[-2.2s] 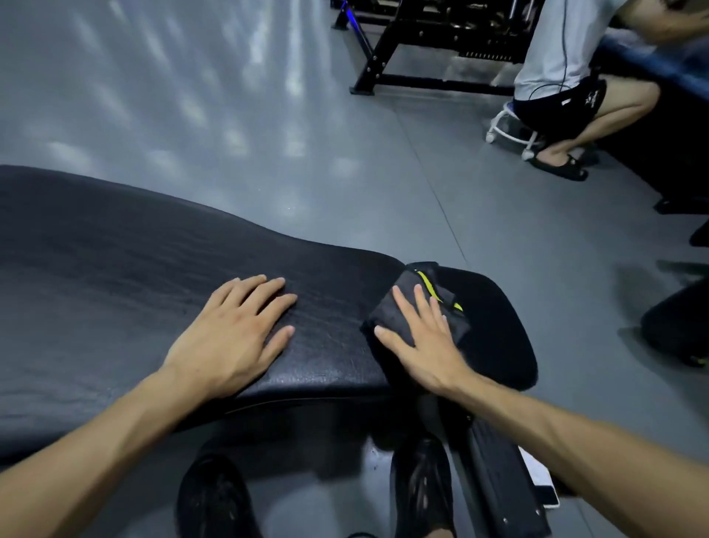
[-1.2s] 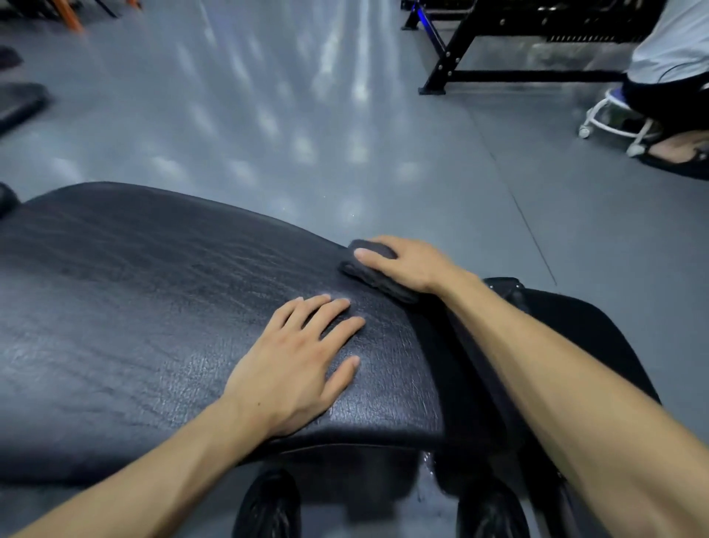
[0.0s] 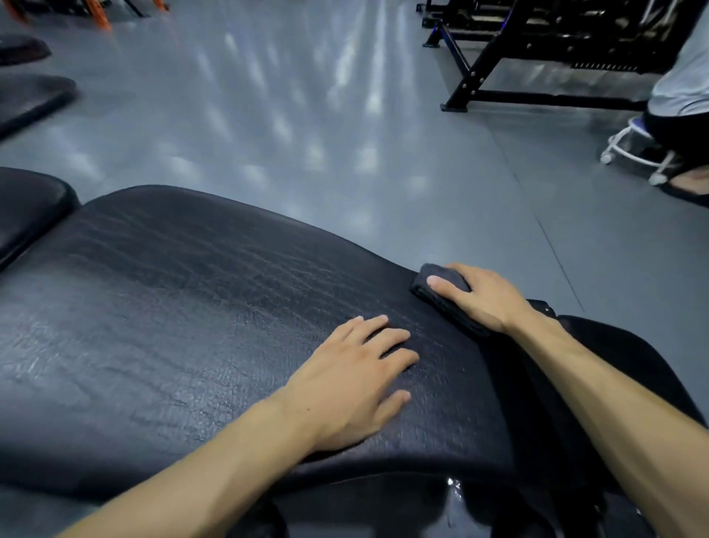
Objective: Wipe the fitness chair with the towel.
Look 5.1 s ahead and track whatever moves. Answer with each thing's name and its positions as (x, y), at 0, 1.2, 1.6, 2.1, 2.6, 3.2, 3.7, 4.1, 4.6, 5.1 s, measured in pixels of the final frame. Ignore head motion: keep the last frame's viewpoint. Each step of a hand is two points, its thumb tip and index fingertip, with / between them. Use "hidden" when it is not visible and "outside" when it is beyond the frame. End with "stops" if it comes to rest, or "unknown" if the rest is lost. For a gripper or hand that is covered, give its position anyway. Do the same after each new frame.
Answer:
dark gray towel with yellow stripe: (449, 296) (374, 276) (349, 256) (257, 219) (263, 220) (48, 190) outside outside outside outside
left hand: (407, 392)/(410, 355) (153, 315)/(172, 281) (162, 317)/(175, 279) (161, 320)/(179, 280) (124, 318)/(159, 289) outside outside outside outside outside
right hand: (432, 277)/(436, 278) (344, 275)/(380, 258) (318, 248)/(349, 257) (224, 206)/(270, 222) (224, 194)/(273, 223) (6, 200)/(80, 207) outside/(17, 226) outside outside outside

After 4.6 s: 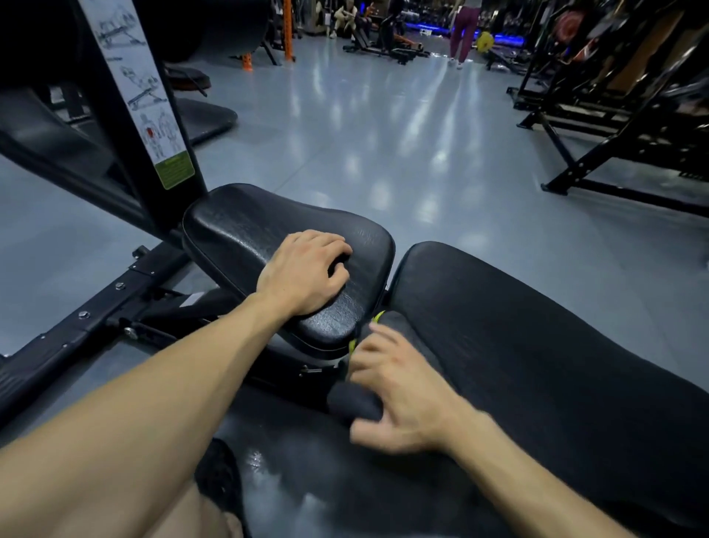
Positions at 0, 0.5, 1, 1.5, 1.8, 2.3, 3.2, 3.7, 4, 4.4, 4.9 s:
dark gray towel with yellow stripe: (371, 372) (453, 249) (364, 218) (272, 183) (316, 198) (213, 177) (153, 228) (181, 187) (147, 234) (228, 325) (331, 237)
left hand: (338, 267)/(344, 255) (313, 251)/(322, 248) (283, 227)/(294, 226) (230, 196)/(239, 196) (202, 186)/(217, 182) (118, 169)/(148, 157) (86, 150)/(119, 141) (69, 157)/(104, 147) (89, 164)/(122, 158) (132, 181)/(168, 177) (154, 178)/(192, 175)
right hand: (355, 422)/(372, 403) (503, 203)/(481, 205) (351, 191)/(355, 217) (251, 177)/(273, 196) (304, 192)/(317, 205) (200, 175)/(216, 186) (137, 249)/(167, 247) (169, 162)/(197, 169) (134, 252)/(168, 251) (218, 364)/(239, 346) (363, 183)/(357, 216)

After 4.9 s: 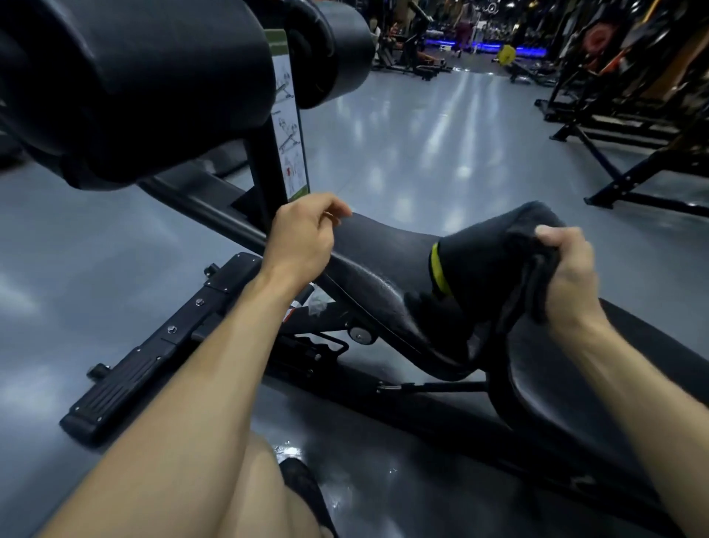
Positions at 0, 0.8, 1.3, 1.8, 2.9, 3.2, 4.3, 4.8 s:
dark gray towel with yellow stripe: (495, 272) (361, 277) (423, 321) (400, 310) (522, 448) (622, 411) (533, 376) (562, 420)
left hand: (316, 217)/(347, 213) (278, 207)/(306, 198) (333, 213)/(362, 212) (368, 226)/(396, 225) (445, 250)/(477, 255) (457, 254)/(490, 260) (459, 258)/(487, 264) (489, 311)/(518, 321)
right hand: (536, 225)/(524, 253) (313, 284)/(327, 232) (389, 366)/(398, 296) (357, 330)/(378, 274) (559, 429)/(533, 405) (618, 403)/(642, 364) (487, 361)/(517, 315) (529, 447)/(558, 388)

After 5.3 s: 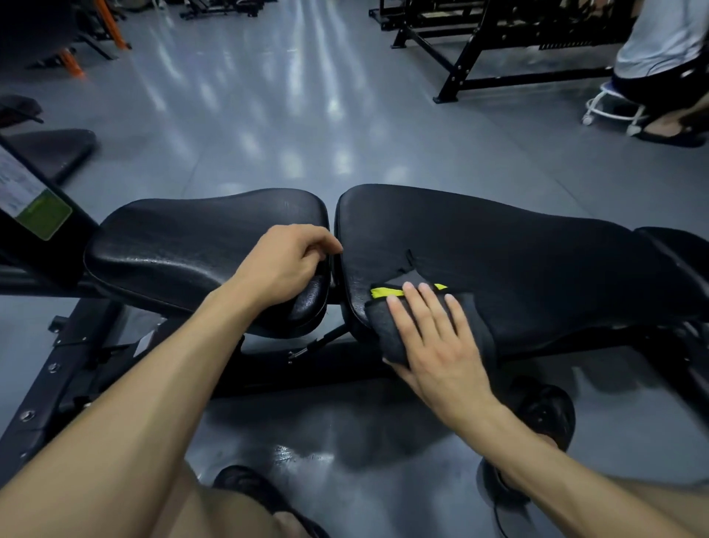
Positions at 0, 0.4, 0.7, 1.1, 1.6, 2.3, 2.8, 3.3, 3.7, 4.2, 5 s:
dark gray towel with yellow stripe: (428, 327) (437, 326) (487, 327) (379, 310) (477, 331) (464, 355) (535, 331) (439, 336) (443, 338) (443, 343) (545, 329)
left hand: (307, 252)/(340, 249) (343, 259)/(374, 259) (340, 262)/(371, 261) (325, 252)/(354, 247) (342, 253)/(373, 250) (382, 267)/(411, 271) (405, 284)/(434, 288) (417, 274)/(442, 278) (414, 277)/(441, 281) (459, 276)/(486, 280) (510, 273)/(531, 276)
right hand: (394, 352)/(403, 293) (414, 369)/(419, 296) (453, 363)/(464, 299) (336, 318)/(334, 277) (445, 362)/(465, 306) (498, 349)/(529, 353) (566, 300)/(584, 330) (460, 317)/(521, 349) (463, 314)/(521, 351) (468, 316)/(524, 352) (571, 303)/(607, 321)

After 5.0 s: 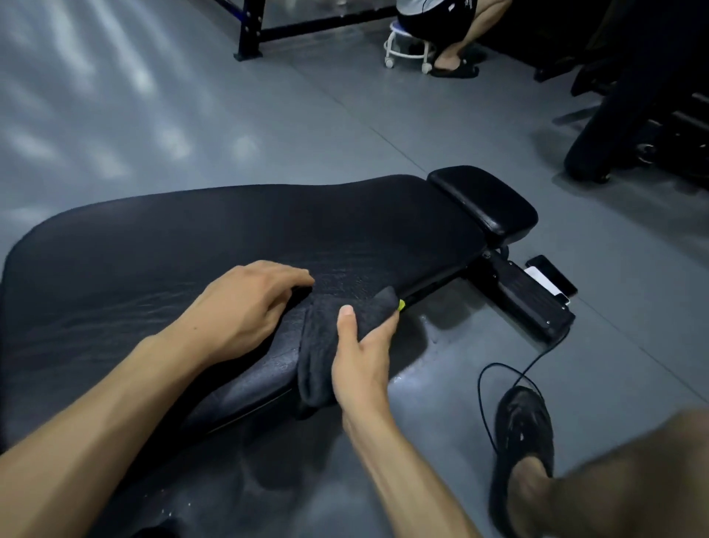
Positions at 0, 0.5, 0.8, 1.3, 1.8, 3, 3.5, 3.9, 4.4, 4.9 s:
dark gray towel with yellow stripe: (338, 338) (397, 289) (377, 309) (430, 270) (446, 256) (501, 220) (511, 199) (502, 195) (495, 197) (451, 178)
left hand: (279, 289)/(309, 281) (335, 283)/(337, 269) (344, 290)/(344, 265) (344, 288)/(344, 260) (402, 266)/(402, 265) (449, 230)/(443, 228) (445, 226)/(447, 222) (444, 224)/(448, 221) stops
right hand: (348, 307)/(399, 301) (404, 264)/(449, 274) (388, 274)/(432, 288) (439, 247)/(475, 275) (467, 226)/(478, 257) (487, 202)/(506, 187) (486, 183)/(507, 171) (478, 175)/(493, 170) (471, 181)/(477, 168) (429, 169)/(432, 160)

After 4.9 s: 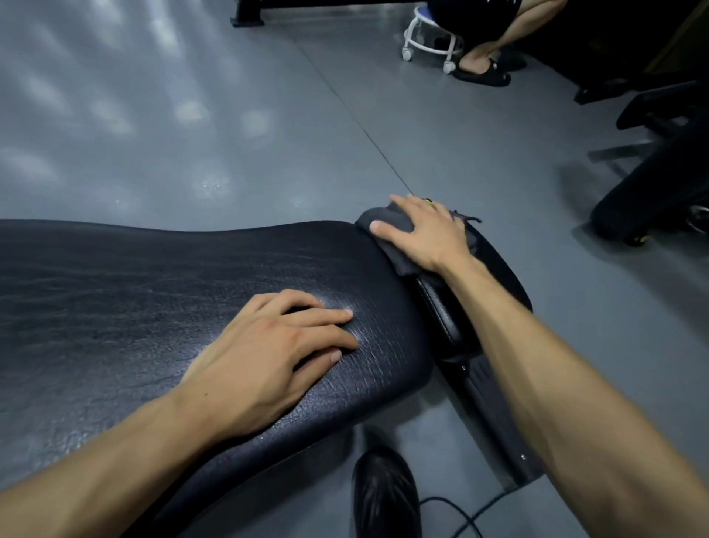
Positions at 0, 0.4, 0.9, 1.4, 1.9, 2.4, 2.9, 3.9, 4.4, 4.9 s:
dark gray towel with yellow stripe: (412, 236) (447, 297) (454, 290) (474, 286) (451, 269) (332, 422) (306, 351) (260, 246) (258, 274) (267, 413)
left hand: (343, 349)/(359, 337) (343, 348)/(359, 336) (344, 352)/(359, 338) (340, 349)/(358, 338) (340, 352)/(357, 338) (194, 368)/(223, 352) (56, 363)/(118, 342) outside/(46, 294) outside outside
right hand: (375, 222)/(393, 202) (417, 297)/(431, 256) (415, 287)/(431, 248) (448, 260)/(465, 237) (427, 246)/(431, 225) (273, 449)/(270, 364) (223, 346)/(262, 276) (195, 231)/(222, 220) (186, 265)/(216, 220) (195, 456)/(191, 358)

